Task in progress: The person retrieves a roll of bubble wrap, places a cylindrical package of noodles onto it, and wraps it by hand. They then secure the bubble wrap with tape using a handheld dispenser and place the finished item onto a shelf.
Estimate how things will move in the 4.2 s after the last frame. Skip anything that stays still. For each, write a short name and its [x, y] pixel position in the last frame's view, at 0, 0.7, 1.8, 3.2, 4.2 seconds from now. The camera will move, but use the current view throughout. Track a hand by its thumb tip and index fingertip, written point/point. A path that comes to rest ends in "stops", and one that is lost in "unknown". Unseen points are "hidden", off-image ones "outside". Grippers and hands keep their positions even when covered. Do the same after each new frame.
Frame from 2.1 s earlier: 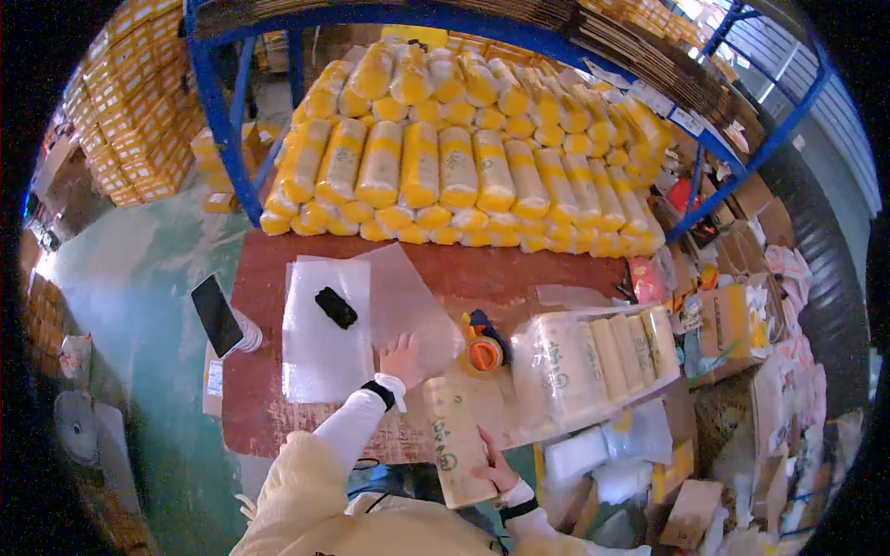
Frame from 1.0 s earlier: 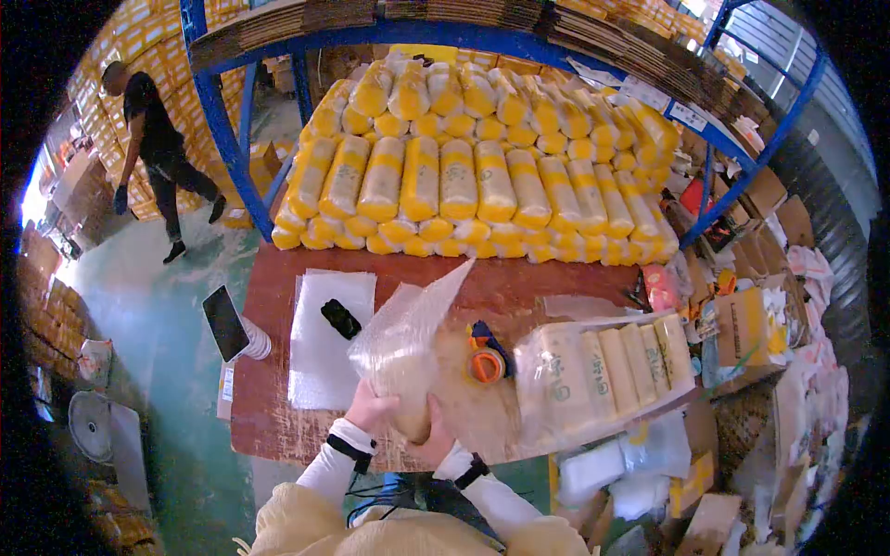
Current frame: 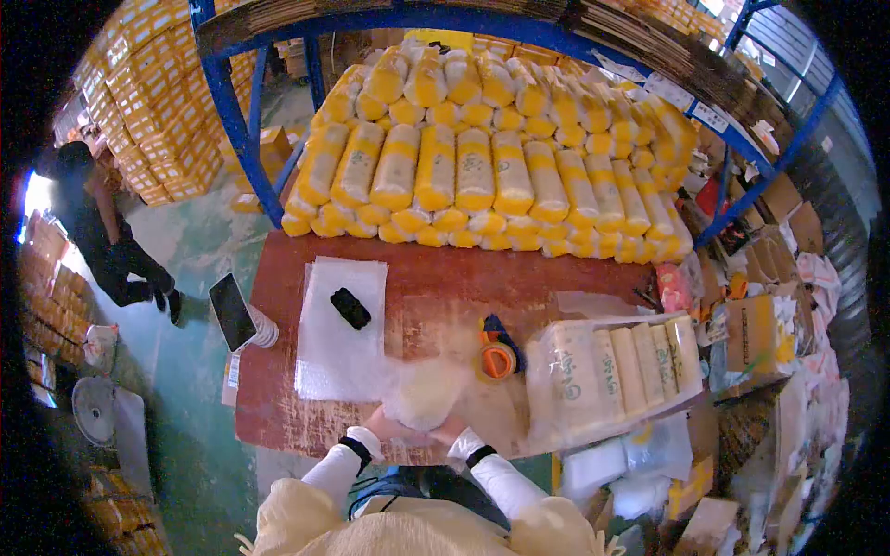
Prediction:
cylindrical noodle package with green print: [424, 395] [423, 405] [397, 415] [411, 422] [418, 426]
clear bubble wrap sheet: [424, 389] [430, 402] [391, 427] [407, 420] [413, 426]
left hand: [425, 434]/[415, 392] [400, 447]/[399, 441] [324, 407]/[312, 393] [363, 408]/[365, 398] [396, 449]/[424, 423]
right hand: [414, 425]/[420, 402] [457, 426]/[448, 400] [461, 417]/[459, 413] [459, 407]/[457, 399] [492, 440]/[486, 417]

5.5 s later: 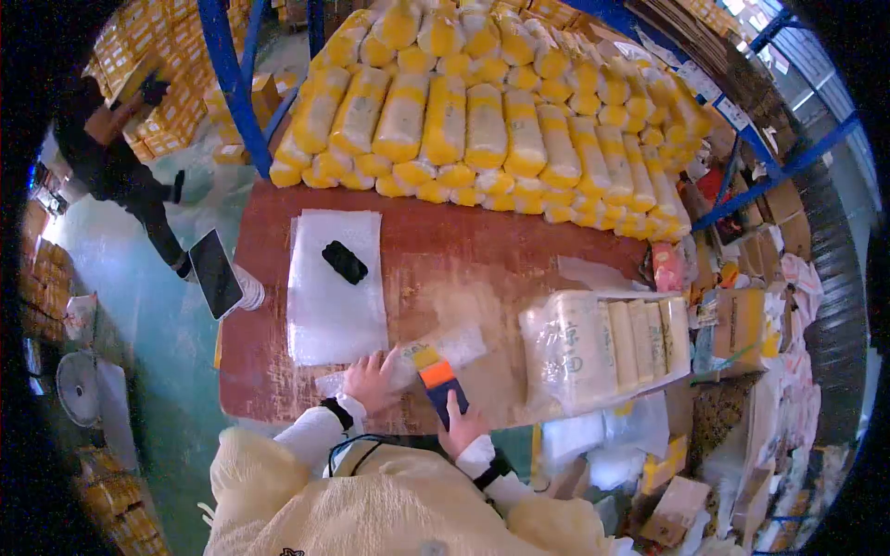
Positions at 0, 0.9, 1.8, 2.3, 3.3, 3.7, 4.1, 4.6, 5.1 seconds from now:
cylindrical noodle package with green print: [403, 367] [408, 369] [413, 360] [420, 360] [427, 361] [419, 340] stops
clear bubble wrap sheet: [403, 366] [408, 368] [413, 360] [420, 360] [428, 360] [421, 339] stops
blue and orange tape dispenser: [441, 386] [446, 397] [451, 389] [458, 390] [455, 382] [454, 376] [447, 371] [465, 382] [459, 379]
left hand: [397, 394]/[395, 346] [394, 409]/[397, 353] [405, 402]/[398, 353] [409, 394]/[402, 349] [416, 390]/[407, 344] [412, 371]/[409, 324] [411, 359]/[431, 329] [413, 371]/[448, 343] [422, 368]/[442, 327]
right hand: [442, 419]/[453, 386] [454, 433]/[459, 393] [452, 422]/[459, 380] [454, 423]/[463, 383] [453, 415]/[459, 373] [450, 412]/[457, 368] [447, 402]/[441, 370] [462, 411]/[467, 373] [443, 384]/[453, 383]

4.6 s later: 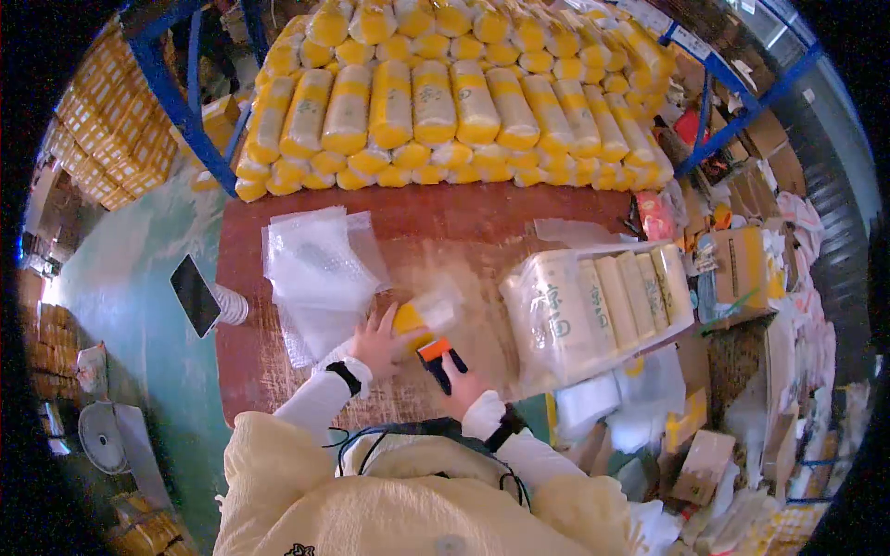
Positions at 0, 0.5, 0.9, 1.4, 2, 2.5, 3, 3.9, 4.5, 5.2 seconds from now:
cylindrical noodle package with green print: [399, 324] [394, 326] [394, 314] [415, 372] [449, 365] [453, 341] [452, 353] [465, 361] [439, 350] [427, 347]
clear bubble wrap sheet: [400, 322] [396, 325] [392, 318] [411, 382] [443, 369] [453, 342] [452, 353] [465, 361] [439, 348] [423, 341]
blue and orange tape dispenser: [441, 361] [437, 362] [490, 363] [501, 399] stops
left hand: [395, 358]/[423, 324] [400, 354]/[414, 309] [402, 337]/[388, 281] [390, 347]/[420, 352] [398, 398]/[443, 324] [437, 384]/[442, 303] [433, 388]/[448, 319] [462, 390]/[458, 327] [438, 362]/[416, 331] [410, 342]/[410, 330]
right hand: [447, 392]/[446, 352] [426, 367]/[437, 364] [490, 383]/[506, 357] [443, 360]/[429, 335] [470, 378]/[466, 360] [489, 365]/[493, 335] [465, 380]/[453, 366] [483, 375]/[475, 364] [445, 354]/[456, 332] [429, 355]/[412, 307]

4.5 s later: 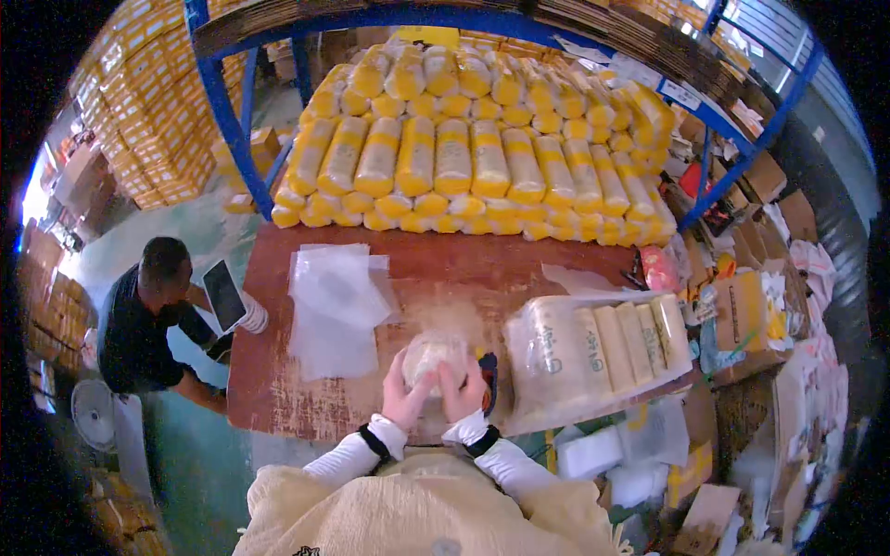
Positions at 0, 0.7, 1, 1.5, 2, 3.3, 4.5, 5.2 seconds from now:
cylindrical noodle package with green print: [435, 366] [426, 366] [426, 378] [431, 371] [419, 367] [422, 357] [414, 344] [433, 382]
clear bubble wrap sheet: [435, 364] [423, 360] [426, 375] [431, 371] [419, 367] [422, 357] [414, 344] [433, 382]
blue and orange tape dispenser: [487, 382] [487, 382] [487, 382] [478, 388] [468, 325] [412, 393] [426, 415] [506, 400]
left hand: [433, 374]/[417, 347] [411, 359]/[413, 350] [433, 383]/[437, 356] [441, 396]/[445, 377] [431, 399]/[434, 383] [444, 348]/[457, 328] [415, 380]/[434, 380] [422, 413]/[428, 357]
right hand: [440, 370]/[452, 354] [426, 372]/[417, 330] [430, 369]/[433, 358] [488, 393]/[501, 382] [493, 353]/[515, 325] [418, 436]/[446, 402] [413, 456]/[431, 427] [520, 442]/[509, 405]

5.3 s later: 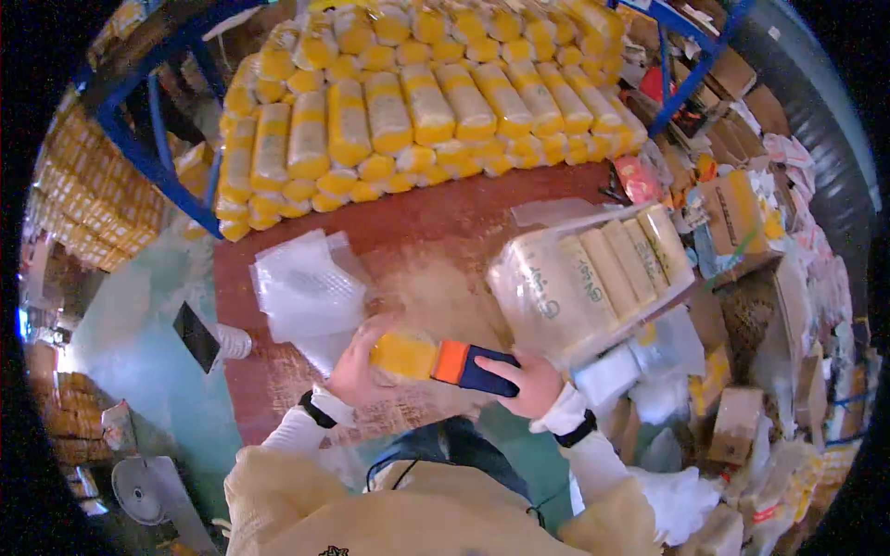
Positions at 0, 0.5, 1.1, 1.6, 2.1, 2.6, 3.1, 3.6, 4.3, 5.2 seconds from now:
cylindrical noodle package with green print: [402, 357] [353, 368] [357, 371] [361, 376] [320, 412] [319, 407] [328, 402] [329, 412] [324, 361] [545, 158]
clear bubble wrap sheet: [402, 357] [353, 368] [357, 371] [361, 376] [320, 412] [319, 407] [328, 402] [329, 412] [324, 361] [545, 158]
blue and orange tape dispenser: [474, 368] [424, 349] [424, 338] [416, 348] [336, 406] [394, 383] [417, 346] [443, 324] stops
left hand: [408, 395]/[394, 331] [325, 401]/[301, 361] [357, 385]/[340, 349] [387, 379]/[368, 332] [299, 403]/[287, 380] [281, 393]/[277, 392] [260, 393]/[270, 385] [264, 402]/[282, 386] [282, 386]/[277, 360] unknown
right hand: [495, 396]/[479, 360] [452, 363]/[418, 342] [457, 342]/[414, 333] [454, 352]/[407, 340] [371, 417]/[327, 398] [415, 394]/[377, 384] [408, 353]/[404, 330] [309, 413]/[300, 385] [356, 441]/[347, 392] unknown

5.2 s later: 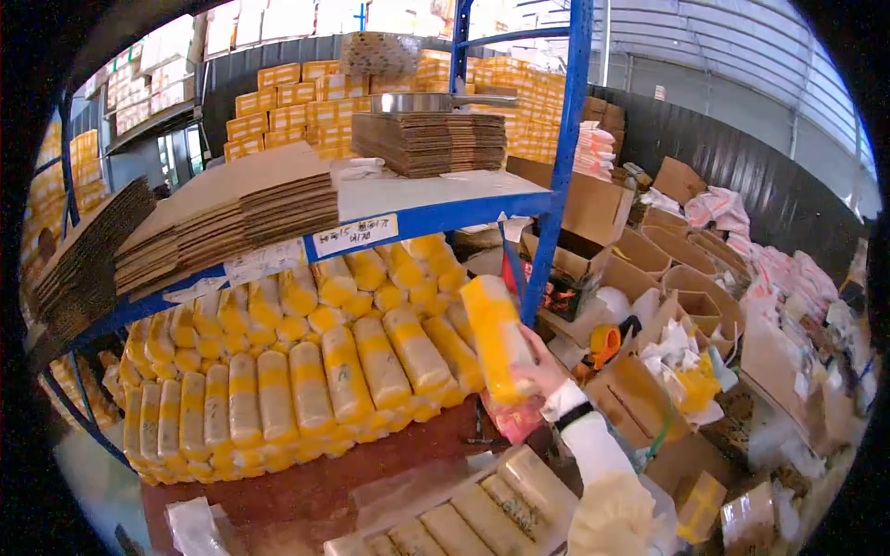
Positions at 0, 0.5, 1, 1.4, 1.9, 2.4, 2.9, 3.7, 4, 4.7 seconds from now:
cylindrical noodle package with green print: [368, 441] [449, 349] [443, 334] stops
clear bubble wrap sheet: [368, 441] [449, 349] [443, 334] stops
cylindrical noodle package with green print: [453, 532] [453, 532] [453, 532] [463, 541] outside outside outside outside outside outside
stack of bubble wrap sheets: [197, 530] [197, 530] [197, 530] [197, 530] [197, 530] [197, 530] [197, 530] [197, 530] [208, 551] [209, 555]

